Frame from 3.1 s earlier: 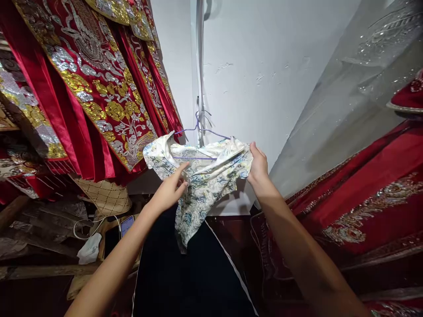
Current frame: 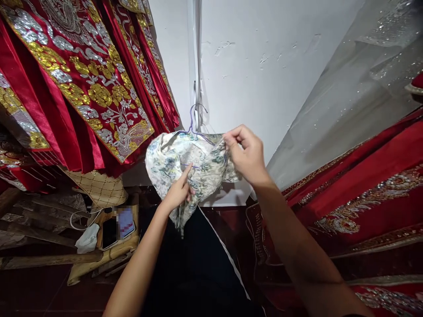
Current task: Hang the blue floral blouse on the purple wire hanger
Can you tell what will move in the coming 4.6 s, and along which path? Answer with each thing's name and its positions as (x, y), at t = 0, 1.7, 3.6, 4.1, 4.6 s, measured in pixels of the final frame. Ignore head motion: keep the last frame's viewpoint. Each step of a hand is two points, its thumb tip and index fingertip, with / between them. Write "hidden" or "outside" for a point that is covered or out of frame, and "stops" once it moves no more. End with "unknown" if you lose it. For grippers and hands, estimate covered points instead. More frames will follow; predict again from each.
blue floral blouse: (188, 172) (208, 197) (198, 203) (227, 198) (222, 205)
left hand: (190, 184)/(191, 167) (210, 216)/(214, 208) (172, 226)/(163, 225) (175, 222)/(182, 210) (192, 221)/(179, 220)
right hand: (224, 140)/(224, 145) (206, 194)/(197, 198) (228, 162)/(230, 159) unknown

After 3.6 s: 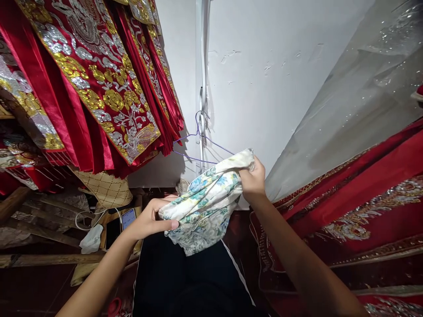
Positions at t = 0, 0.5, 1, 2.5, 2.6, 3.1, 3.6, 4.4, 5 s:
blue floral blouse: (205, 204) (232, 201) (229, 207) (196, 194) (199, 190) (203, 182) (205, 179) (173, 234) (184, 185)
purple wire hanger: (202, 148) (202, 148) (202, 148) (206, 151) (200, 149) (199, 142) (198, 138) (166, 177) (203, 147)
left hand: (180, 226)/(170, 225) (180, 224)/(187, 211) (198, 223)/(185, 221) (171, 153)/(174, 153) (171, 154)/(173, 155) (161, 148)/(163, 143) (169, 149)/(166, 156) (189, 157)/(190, 169) (162, 163)/(175, 170)

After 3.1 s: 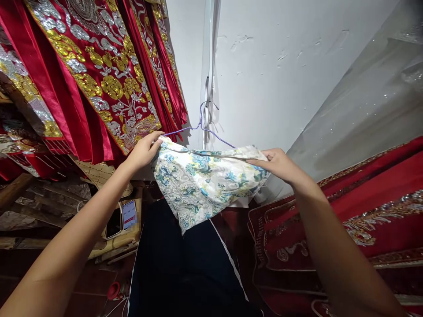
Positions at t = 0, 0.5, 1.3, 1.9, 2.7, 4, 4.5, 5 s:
blue floral blouse: (204, 179) (206, 175) (169, 229) (184, 180) (186, 176) (189, 177) (187, 177) (187, 174)
purple wire hanger: (202, 137) (201, 133) (166, 171) (205, 142) (204, 137) stops
left hand: (162, 142)/(164, 136) (170, 143)/(167, 150) (190, 152)/(191, 164) (162, 156)/(175, 165) (179, 199)/(178, 191) unknown
right hand: (248, 159)/(250, 163) (261, 152)/(243, 151) (205, 187)/(201, 164) (232, 171)/(246, 145) (206, 197)/(204, 199) (201, 204)/(203, 213) (203, 200)/(204, 209) (197, 197)/(199, 206)

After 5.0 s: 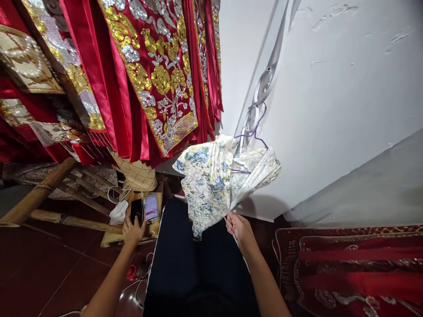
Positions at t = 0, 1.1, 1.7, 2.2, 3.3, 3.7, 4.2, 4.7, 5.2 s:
blue floral blouse: (218, 180) (242, 178) (278, 190) (264, 190) (253, 186) (257, 200) (238, 189) (237, 223) (256, 239)
right hand: (228, 209)/(229, 219) (233, 197)/(231, 209) (280, 206)/(276, 218) (263, 214)/(262, 225) (258, 169)/(255, 175) (259, 170)/(257, 177) (238, 216)/(238, 226) (241, 221)/(239, 223) (251, 227)/(247, 220)

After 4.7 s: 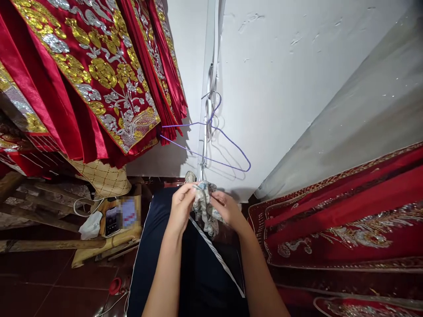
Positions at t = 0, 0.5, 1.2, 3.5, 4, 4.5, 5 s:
blue floral blouse: (203, 204) (215, 212) (205, 189) (245, 173) (191, 245) (218, 184) (214, 163)
purple wire hanger: (208, 144) (208, 144) (208, 144) (256, 106) (186, 164) (201, 137) (214, 121)
left hand: (198, 190)/(201, 190) (214, 186)/(217, 184) (170, 186)/(168, 189) (174, 135)/(176, 133) (201, 180)/(202, 169) (174, 147)/(173, 138) (200, 172)/(200, 159)
right hand: (208, 202)/(207, 205) (211, 203)/(209, 199) (226, 165)/(231, 168) (326, 155)/(312, 148) (217, 243)/(201, 208) (253, 132)/(247, 139) (264, 126)/(258, 131)

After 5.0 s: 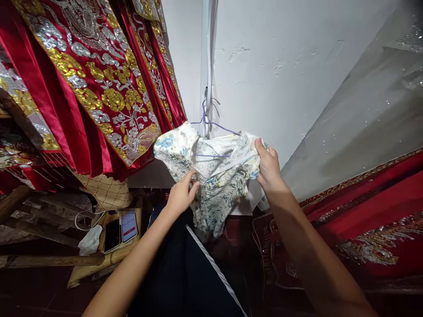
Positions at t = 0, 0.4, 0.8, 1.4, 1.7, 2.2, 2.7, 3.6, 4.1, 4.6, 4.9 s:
blue floral blouse: (211, 176) (212, 182) (210, 180) (207, 179) (208, 179) (213, 182) (213, 189) (215, 191) (218, 183) (217, 193) (208, 213)
purple wire hanger: (210, 137) (210, 156) (207, 152) stops
left hand: (199, 185)/(199, 171) (209, 198)/(206, 201) (211, 212)/(211, 219) (207, 214)/(209, 213) (209, 213)/(202, 207) (204, 157)/(189, 151) (212, 168)/(206, 158) (209, 169)/(210, 154) (199, 183)/(200, 174) (183, 172)/(181, 178) (188, 184)/(181, 197)
right hand: (256, 141)/(251, 145) (258, 163)/(251, 164) (212, 216)/(213, 211) (207, 220)/(210, 224) (208, 219)/(209, 223) (207, 221)/(211, 224) (216, 166)/(213, 165) (214, 161)/(214, 168) (268, 147)/(267, 159) unknown

